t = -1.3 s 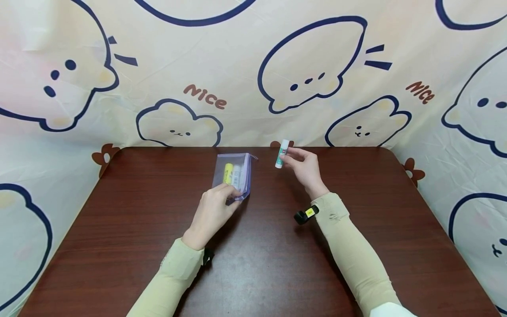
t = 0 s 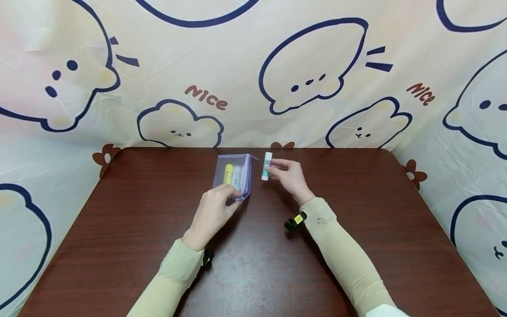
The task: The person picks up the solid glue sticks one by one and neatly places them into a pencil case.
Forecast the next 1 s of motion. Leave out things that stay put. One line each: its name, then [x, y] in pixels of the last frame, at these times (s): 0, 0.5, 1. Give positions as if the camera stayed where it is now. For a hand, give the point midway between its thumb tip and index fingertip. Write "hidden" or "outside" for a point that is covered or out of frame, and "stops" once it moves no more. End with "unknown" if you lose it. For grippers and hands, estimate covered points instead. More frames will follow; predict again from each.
white and green glue stick: [267, 166] [259, 173] hidden
right hand: [263, 164] [255, 171] unknown

